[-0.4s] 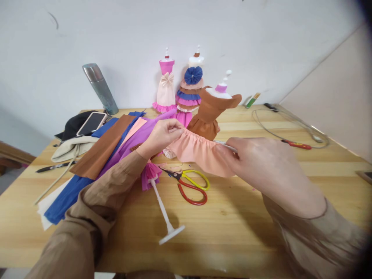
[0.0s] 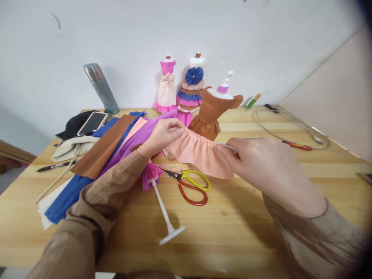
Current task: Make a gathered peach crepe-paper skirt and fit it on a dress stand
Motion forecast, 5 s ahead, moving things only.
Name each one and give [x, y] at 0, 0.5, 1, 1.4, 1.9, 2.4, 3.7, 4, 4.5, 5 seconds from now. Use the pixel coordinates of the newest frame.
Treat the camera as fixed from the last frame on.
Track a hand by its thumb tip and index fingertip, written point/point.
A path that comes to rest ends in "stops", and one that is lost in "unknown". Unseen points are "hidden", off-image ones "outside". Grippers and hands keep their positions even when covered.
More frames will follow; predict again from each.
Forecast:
gathered peach crepe-paper skirt: [201, 153] [199, 161] [201, 158] [198, 156] [193, 151] [196, 155] [198, 162] [190, 165] [191, 170] [187, 176]
white tape roll: [228, 147] [226, 146] [223, 145] [220, 144] [219, 140] [221, 140] [223, 145] [215, 157] [217, 160] [205, 162]
left hand: [183, 130]/[183, 132] [179, 134]/[176, 136] [177, 137]/[174, 138] [174, 139]/[171, 140] [175, 142]/[167, 143] [175, 145]/[168, 146] [181, 144]/[176, 145] [180, 149]/[174, 150] [187, 152]/[180, 153] [196, 152]/[184, 160]
right hand: [220, 145]/[234, 160] [216, 149]/[238, 166] [226, 132]/[232, 155] [219, 139]/[231, 153] [223, 138]/[222, 148] [229, 139]/[228, 150] [223, 144]/[223, 152] [218, 157]/[219, 163] [221, 161]/[221, 167] [213, 164]/[203, 164]

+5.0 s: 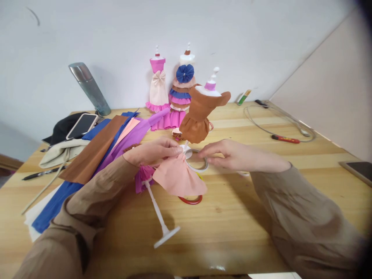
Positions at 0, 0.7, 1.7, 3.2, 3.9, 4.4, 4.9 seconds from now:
right hand: [205, 162]/[196, 163] [179, 160]/[181, 163] [180, 158]/[184, 158] [181, 155]/[187, 158] [181, 155]/[186, 160] [183, 151]/[186, 163] [183, 153]/[183, 162]

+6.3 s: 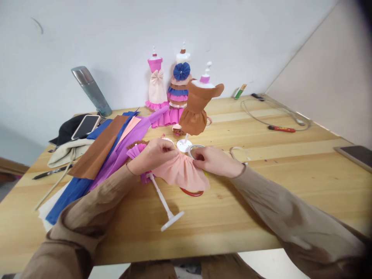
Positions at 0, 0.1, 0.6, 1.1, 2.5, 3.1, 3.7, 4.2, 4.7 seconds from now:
gathered peach crepe-paper skirt: [182, 172] [182, 170] [183, 176] [178, 173] [179, 173] [173, 171] [182, 160] [196, 156] [192, 142]
white tape roll: [198, 153] [198, 149] [199, 158] [199, 158] [199, 158] [192, 157] [201, 146] [210, 139] [214, 127]
left hand: [176, 152]/[167, 157] [178, 152]/[168, 158] [179, 152]/[171, 159] [177, 152]/[166, 158] [177, 152]/[169, 160] [171, 148]/[162, 154] [171, 141]/[165, 149] [181, 138]/[175, 146] [176, 129]/[172, 136]
right hand: [197, 161]/[200, 163] [197, 159]/[201, 162] [197, 167]/[203, 169] [186, 141]/[191, 142] [182, 141]/[188, 146] [188, 159]/[192, 166] [203, 152]/[207, 155] [214, 141]/[219, 146] [207, 133]/[218, 135]

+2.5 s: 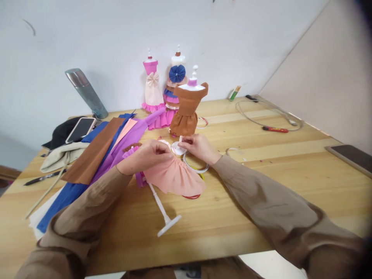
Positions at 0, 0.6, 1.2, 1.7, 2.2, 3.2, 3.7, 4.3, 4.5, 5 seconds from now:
gathered peach crepe-paper skirt: [176, 176] [169, 174] [178, 162] [192, 158] [188, 145] [186, 143] [186, 148] [185, 148] [187, 143] [188, 141]
white tape roll: [196, 161] [188, 160] [196, 149] [204, 142] [208, 130] [204, 125] [203, 127] [204, 131] [206, 126] [203, 121]
left hand: [173, 155]/[165, 163] [167, 151]/[158, 157] [167, 144]/[161, 151] [176, 141]/[171, 149] [171, 132]/[167, 138] [170, 126]/[166, 134] [173, 136]/[169, 142] [172, 134]/[166, 141] [173, 130]/[167, 137] [169, 127]/[166, 134]
right hand: [179, 143]/[185, 149] [184, 162]/[189, 168] [199, 154]/[204, 157] [209, 144]/[215, 148] [202, 135]/[213, 137] [200, 130]/[212, 132] [199, 134]/[211, 136] [200, 138]/[210, 139] [202, 133]/[214, 135] [202, 127]/[210, 128]

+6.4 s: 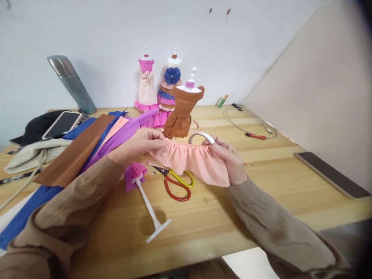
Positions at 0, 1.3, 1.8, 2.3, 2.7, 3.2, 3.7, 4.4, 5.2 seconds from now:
gathered peach crepe-paper skirt: [192, 160] [186, 205] [185, 206] [176, 202] [178, 197] [174, 190] [171, 193] [178, 187] [185, 183]
white tape roll: [201, 140] [196, 175] [196, 176] [196, 172] [197, 166] [196, 167] [193, 166] [189, 161] [189, 149]
left hand: [171, 144]/[161, 151] [186, 184]/[185, 192] [184, 184]/[184, 194] [175, 181]/[170, 189] [174, 176]/[167, 182] [174, 173]/[168, 181] [171, 172]/[169, 182] [178, 169]/[170, 175] [186, 164]/[174, 172]
right hand: [209, 141]/[207, 147] [203, 193]/[188, 178] [208, 193]/[185, 181] [217, 170]/[188, 175] [204, 179]/[191, 170] [193, 183]/[186, 171] [190, 185]/[179, 169] [196, 160]/[188, 160] [189, 158]/[195, 165]

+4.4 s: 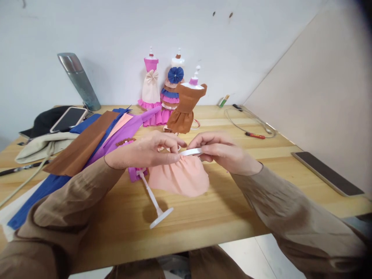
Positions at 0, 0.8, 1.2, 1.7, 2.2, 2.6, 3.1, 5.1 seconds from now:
gathered peach crepe-paper skirt: [180, 175] [187, 171] [186, 169] [185, 171] [186, 171] [186, 171] [185, 172] [181, 166]
white tape roll: [191, 152] [191, 141] [191, 140] [190, 142] [188, 141] [188, 141] [187, 140] [170, 135]
red and yellow scissors: hidden hidden [183, 188] [183, 188] [183, 188] [183, 188] [183, 188] [223, 174]
left hand: [180, 159]/[173, 165] [188, 154]/[177, 162] [186, 152]/[181, 160] [185, 155]/[183, 161] [185, 157]/[184, 163] [186, 157]/[182, 164] [188, 158]/[183, 164] [169, 150]/[166, 155]
right hand: [198, 151]/[190, 152] [192, 149]/[197, 156] [194, 151]/[199, 160] [196, 154]/[197, 162] [195, 155]/[200, 164] [195, 156]/[201, 165] [193, 158]/[200, 166] [219, 179]/[201, 160]

